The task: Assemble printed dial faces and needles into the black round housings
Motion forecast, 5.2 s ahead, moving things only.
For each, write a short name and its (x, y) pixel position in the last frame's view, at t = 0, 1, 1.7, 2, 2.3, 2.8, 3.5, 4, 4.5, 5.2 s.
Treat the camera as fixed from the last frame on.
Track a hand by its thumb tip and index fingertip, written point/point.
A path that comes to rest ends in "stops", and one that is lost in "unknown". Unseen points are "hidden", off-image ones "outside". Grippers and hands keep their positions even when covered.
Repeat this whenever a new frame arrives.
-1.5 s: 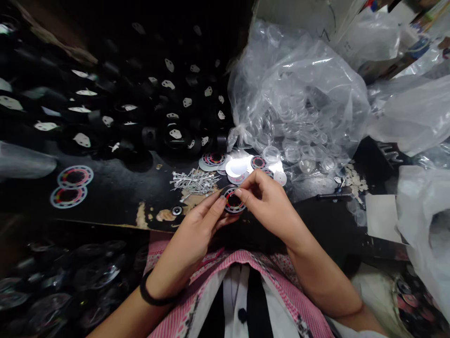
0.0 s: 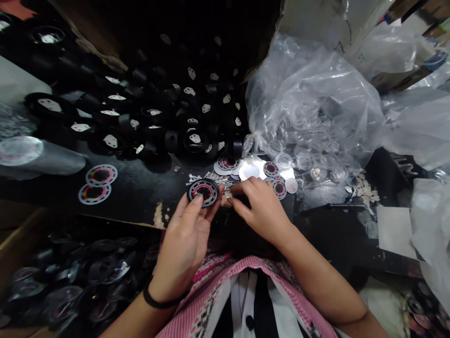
black round housing: (203, 193) (233, 196) (231, 207) (228, 203) (260, 212) (262, 212) (260, 213) (255, 205) (258, 206) (255, 208)
printed dial face: (203, 192) (234, 197) (230, 202) (228, 203) (260, 211) (262, 211) (259, 213) (255, 205) stops
white gauge needle: hidden (236, 200) (236, 213) (230, 205) (259, 211) (262, 211) (258, 207) stops
thin dark hand tool: (346, 206) (346, 206) (346, 206) (346, 206) (346, 204) (276, 209) (322, 205) (344, 203) (348, 206) (348, 206)
left hand: (203, 191)/(208, 185) (238, 201)/(234, 189) (236, 217)/(228, 199) (235, 203)/(233, 196) (252, 200)/(262, 208) (261, 204)/(263, 207) (260, 207)/(261, 207) (247, 199)/(258, 201) (261, 201)/(257, 195) (263, 203)/(256, 201)
right hand: (227, 200)/(231, 193) (241, 199)/(243, 206) (236, 210)/(245, 223) (302, 198)/(302, 207) (360, 197)/(352, 191) (289, 205)/(285, 217) (281, 205)/(278, 217) (363, 200)/(355, 196) (262, 203)/(261, 204) (279, 167)/(284, 153)

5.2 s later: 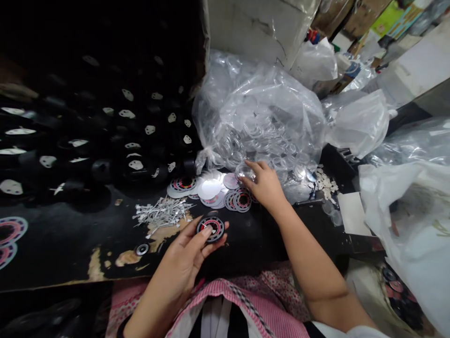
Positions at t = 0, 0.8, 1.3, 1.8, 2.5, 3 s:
black round housing: (211, 229) (214, 220) (213, 222) (195, 218) (132, 202) (131, 291)
printed dial face: (211, 228) (214, 219) (213, 223) (188, 216) (132, 201) hidden
white gauge needle: (211, 228) (214, 219) hidden hidden hidden hidden
clear round cover: (247, 172) (257, 173) (213, 220) (195, 215) (132, 199) (124, 297)
left hand: (216, 222)/(214, 219) (212, 214)/(217, 213) (217, 219)/(216, 201) (198, 226)/(200, 207) (136, 201)/(164, 186) (73, 276)/(132, 269)
right hand: (241, 177)/(244, 162) (251, 172)/(248, 167) (215, 193)/(216, 207) (190, 191)/(202, 211) (148, 204)/(173, 191) (124, 318)/(158, 297)

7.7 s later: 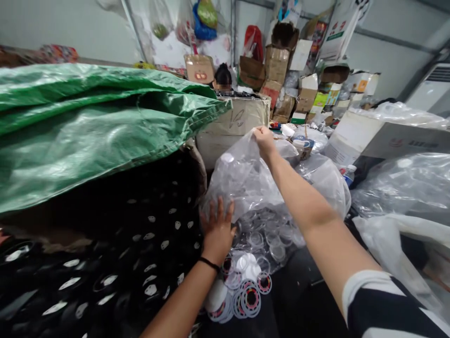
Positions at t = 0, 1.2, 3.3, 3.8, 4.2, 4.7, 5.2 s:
plastic bag of clear covers: (250, 192) (265, 204) (255, 204) stops
left hand: (231, 224)/(233, 201) (224, 206)/(221, 199) unknown

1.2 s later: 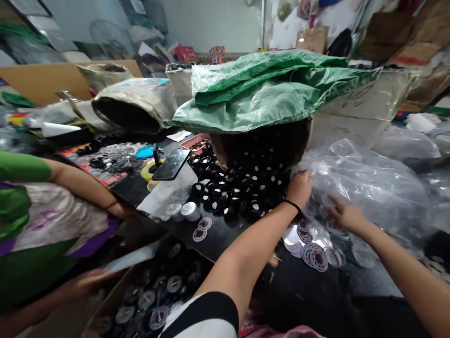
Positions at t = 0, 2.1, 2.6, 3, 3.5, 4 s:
plastic bag of clear covers: (366, 192) (350, 189) stops

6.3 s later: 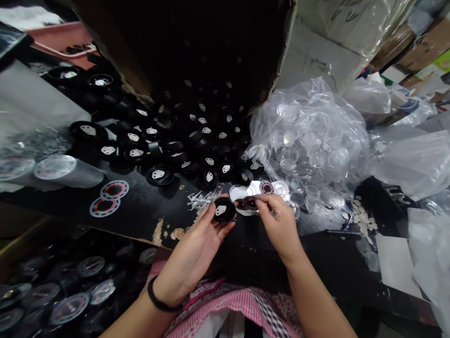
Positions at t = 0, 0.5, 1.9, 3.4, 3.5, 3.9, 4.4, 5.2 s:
thin dark hand tool: (343, 232) (343, 232) (343, 232) (343, 232) (343, 232) (342, 231) (324, 231) (278, 233)
black round housing: (224, 209) (238, 217) (219, 221) hidden hidden (260, 234) stops
printed dial face: (247, 203) (240, 219) (219, 220) hidden hidden (260, 233) stops
white gauge needle: hidden hidden (235, 213) hidden hidden (260, 233) stops
left hand: (217, 202)/(226, 198) (236, 216)/(240, 205) (220, 221)/(222, 214) unknown
right hand: (258, 201)/(252, 200) (244, 212)/(247, 213) (236, 222)/(236, 223) (249, 239)/(264, 252) (286, 234)/(293, 245) (351, 220)/(347, 215) (275, 229)/(264, 238) (292, 235)/(285, 250)

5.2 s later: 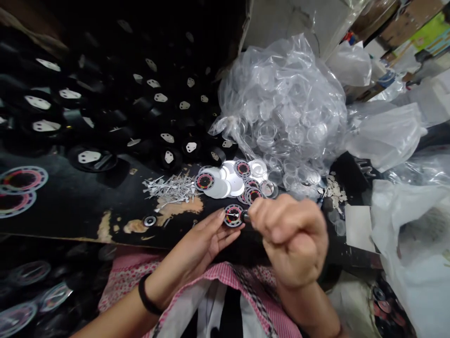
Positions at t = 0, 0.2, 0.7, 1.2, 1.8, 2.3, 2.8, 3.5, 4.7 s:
thin dark hand tool: (246, 216) (275, 211) (316, 204) (320, 207) stops
clear round cover: hidden hidden hidden hidden (272, 188) (237, 208) (225, 216) hidden hidden
printed dial face: hidden hidden hidden hidden hidden hidden hidden (201, 181) (227, 193)
left hand: (230, 212)/(235, 211) (229, 212)/(234, 211) (222, 202)/(232, 202) (228, 208)/(228, 199) (229, 209)/(227, 205) (226, 201)/(234, 202) (237, 219)/(233, 203) (172, 168)/(177, 146) (179, 190)/(190, 187)
right hand: (260, 217)/(252, 233) (239, 220)/(233, 233) (333, 201)/(328, 199) (232, 209)/(233, 211) (267, 194)/(271, 179) (256, 204)/(248, 190) (231, 192)/(228, 213) (209, 221)/(203, 228) (227, 187)/(225, 183)

